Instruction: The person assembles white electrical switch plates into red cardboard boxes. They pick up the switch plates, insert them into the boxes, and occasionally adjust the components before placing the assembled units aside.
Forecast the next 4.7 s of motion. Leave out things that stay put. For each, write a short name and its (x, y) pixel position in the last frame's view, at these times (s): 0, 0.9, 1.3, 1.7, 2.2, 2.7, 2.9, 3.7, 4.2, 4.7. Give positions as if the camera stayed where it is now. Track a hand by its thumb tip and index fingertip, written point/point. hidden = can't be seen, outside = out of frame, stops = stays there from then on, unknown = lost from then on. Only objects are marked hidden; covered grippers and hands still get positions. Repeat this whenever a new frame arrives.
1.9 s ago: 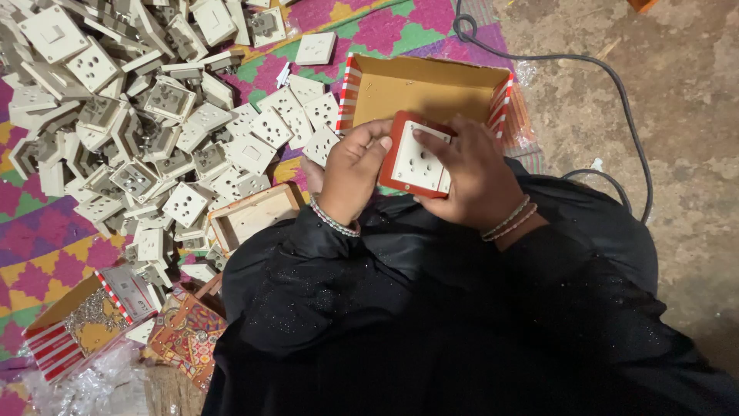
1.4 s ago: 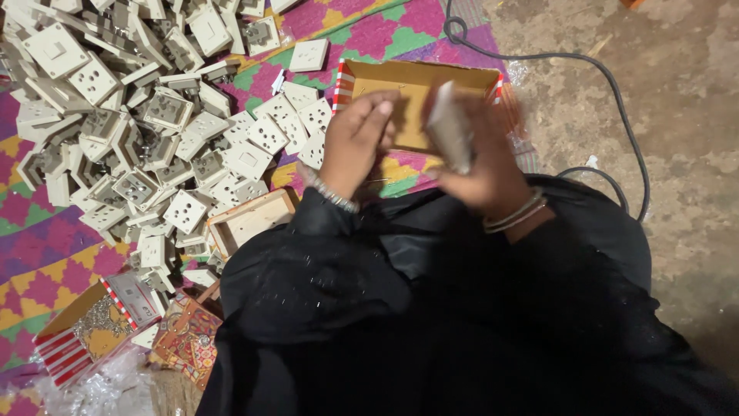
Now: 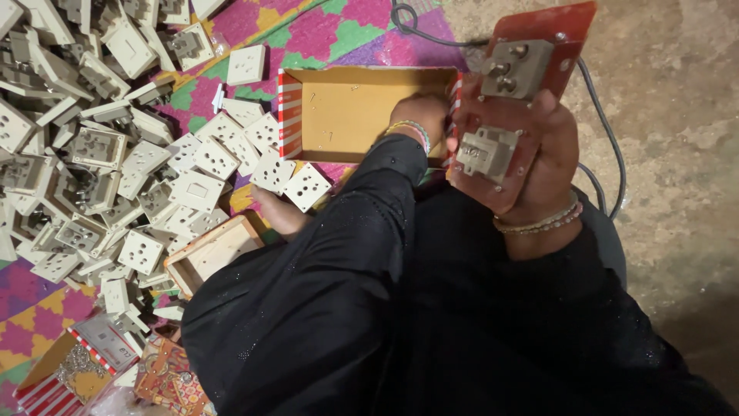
red switchboard panel with white socket and switch: (514, 106) (506, 115) (457, 137) (422, 166) (421, 168) (417, 170) (418, 172) (422, 175) stops
left hand: (445, 114)/(442, 114) (430, 124)/(424, 113) (361, 106)/(365, 106) (356, 140)/(361, 141) (356, 146)/(361, 143) (357, 146)/(354, 146) (356, 146)/(348, 146) (362, 160)/(361, 150) (359, 155)/(350, 141) (364, 160)/(345, 142)
right hand: (553, 91)/(473, 98) (546, 99)/(471, 92) (499, 120)/(425, 108) (453, 151)/(398, 147) (442, 158)/(391, 161) (438, 159)/(391, 167) (443, 155)/(388, 167) (448, 151)/(385, 168) (449, 151)/(388, 163) (453, 155)/(382, 168)

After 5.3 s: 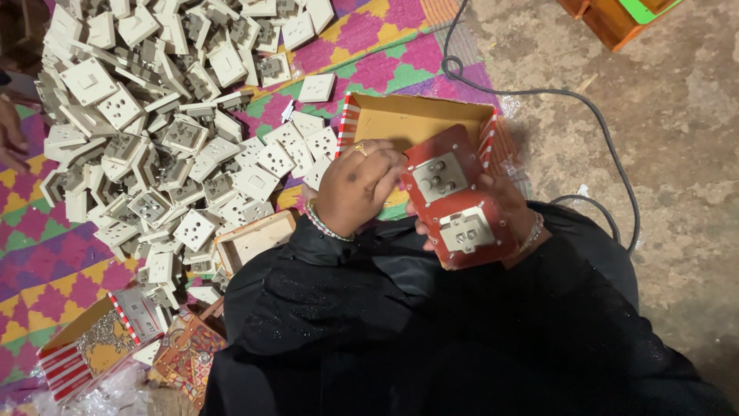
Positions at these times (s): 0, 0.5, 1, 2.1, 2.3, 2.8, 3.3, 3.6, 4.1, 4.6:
red switchboard panel with white socket and switch: (455, 198) (457, 198) (455, 198) (437, 206) (435, 203) (448, 181) (456, 169) (460, 168) (459, 170) (364, 219)
left hand: (400, 171)/(398, 161) (402, 171)/(395, 159) (396, 169)/(397, 159) (417, 176)/(410, 161) (418, 176)/(408, 155) (406, 178)/(394, 174) (437, 229)/(415, 209) (435, 220)/(422, 210) (405, 221)/(404, 217) (367, 264)/(330, 224)
right hand: (484, 171)/(415, 185) (489, 170)/(413, 183) (487, 168)/(414, 184) (445, 187)/(415, 207) (441, 186)/(413, 205) (469, 152)/(422, 164) (487, 144)/(433, 147) (490, 140)/(440, 140) (442, 174)/(447, 121) (389, 242)/(364, 183)

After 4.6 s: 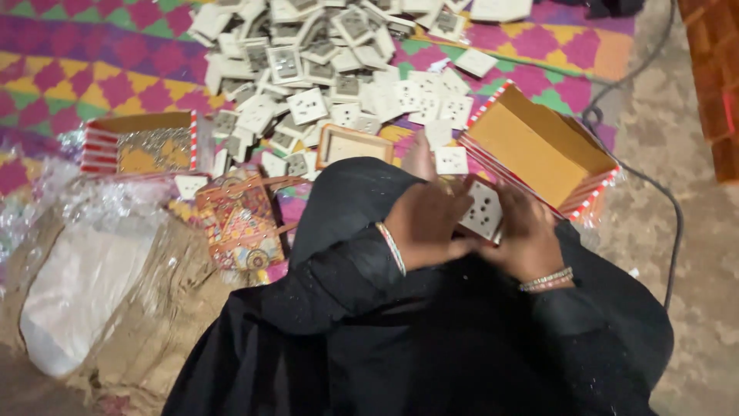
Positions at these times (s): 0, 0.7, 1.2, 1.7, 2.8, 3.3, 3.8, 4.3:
red switchboard panel with white socket and switch: (484, 210) (487, 223) (441, 198) (389, 208) (405, 231) (400, 235) stops
orange wooden switch box: (354, 148) (350, 126) (371, 170) (373, 196) hidden hidden hidden hidden
left hand: (472, 246)/(464, 195) (337, 128)/(326, 126) (330, 160)/(337, 163) (358, 191)/(364, 195) (373, 261)/(369, 204) (362, 266)/(379, 203) (359, 270)/(377, 195) (355, 264)/(379, 201)
right hand: (475, 243)/(500, 184) (468, 254)/(504, 194) (424, 242)/(444, 166) (379, 249)/(380, 182) (451, 224)/(445, 204) (445, 232)/(442, 206) (445, 234)/(443, 207) (439, 239)/(438, 209)

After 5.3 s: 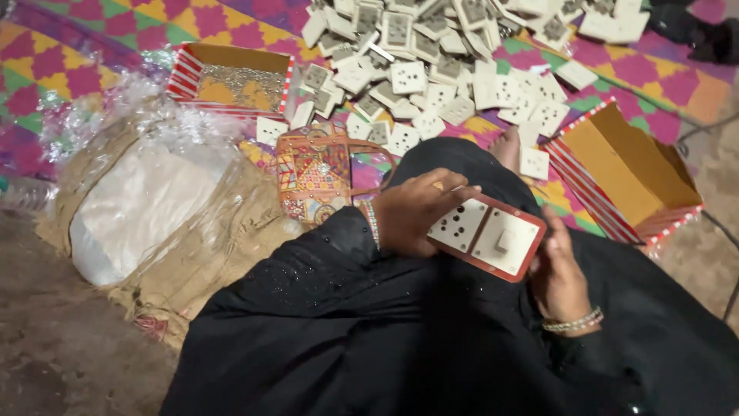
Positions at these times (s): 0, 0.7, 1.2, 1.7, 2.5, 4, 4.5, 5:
red switchboard panel with white socket and switch: (485, 232) outside outside outside (266, 15) stops
orange wooden switch box: hidden outside outside (275, 3) (280, 27) stops
red-and-white striped cardboard box, nearly empty: (624, 173) (624, 173) (624, 173) (624, 173) (624, 173) (649, 183) (624, 189) (666, 165)
colourful patterned handbag: (314, 173) (314, 173) (314, 173) (314, 173) hidden (334, 163) (358, 197) (390, 191)
left hand: (438, 242)/(480, 188) (265, 25)/(226, 26) (278, 19)/(241, 18) (281, 34)/(246, 28) (315, 38)/(307, 33) (348, 218)/(353, 209) (275, 190)/(269, 183) (356, 172)/(350, 166)
right hand: (551, 236)/(544, 210) (430, 235)/(419, 198) (454, 251)/(437, 239) (452, 244)/(439, 236) (455, 246)/(443, 241) (659, 240)/(694, 231) (659, 236)/(655, 251) outside

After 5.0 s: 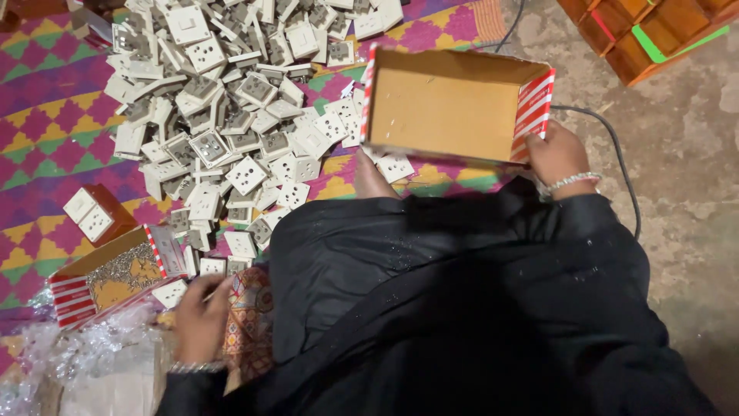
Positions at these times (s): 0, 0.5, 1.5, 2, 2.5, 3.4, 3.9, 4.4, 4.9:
red-and-white striped cardboard box, nearly empty: (455, 109) (424, 207) (421, 162) (511, 273) (443, 146) (180, 188) (220, 185) (436, 254) (432, 255)
left hand: (228, 286)/(223, 282) (324, 249)/(315, 214) (315, 272)/(292, 214) (399, 329)/(392, 308) (335, 252)/(286, 221) (167, 274)/(153, 261) (203, 280)/(149, 254) (399, 324)/(405, 289) (398, 324)/(409, 282)
right hand: (532, 136)/(533, 129) (516, 177)/(512, 165) (476, 203)/(457, 190) (419, 221)/(384, 217) (424, 222)/(392, 227) (412, 229)/(387, 235) (402, 233)/(381, 238) (392, 246)/(371, 234) (400, 244)/(380, 229)

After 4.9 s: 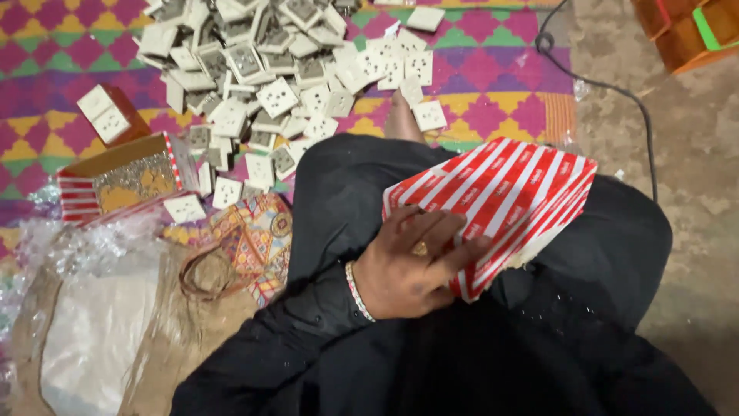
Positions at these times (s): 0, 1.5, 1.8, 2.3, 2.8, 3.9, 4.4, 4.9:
red-and-white striped cardboard box, nearly empty: (497, 213) (442, 215) (450, 200) (438, 214) (440, 200) (440, 201) (131, 178) (117, 289)
left hand: (448, 277)/(478, 232) (375, 201)/(351, 172) (383, 185)/(356, 154) (372, 201)/(345, 173) (371, 190)/(349, 162) (351, 180)/(338, 160) (63, 258)/(87, 252) (57, 339)/(90, 335)
right hand: (445, 206)/(425, 189) (371, 224)/(372, 213) (375, 201)/(374, 187) (383, 243)/(380, 233) (408, 226)/(405, 221) (414, 214)/(412, 205) (489, 193)/(477, 193) (446, 231)/(447, 231)

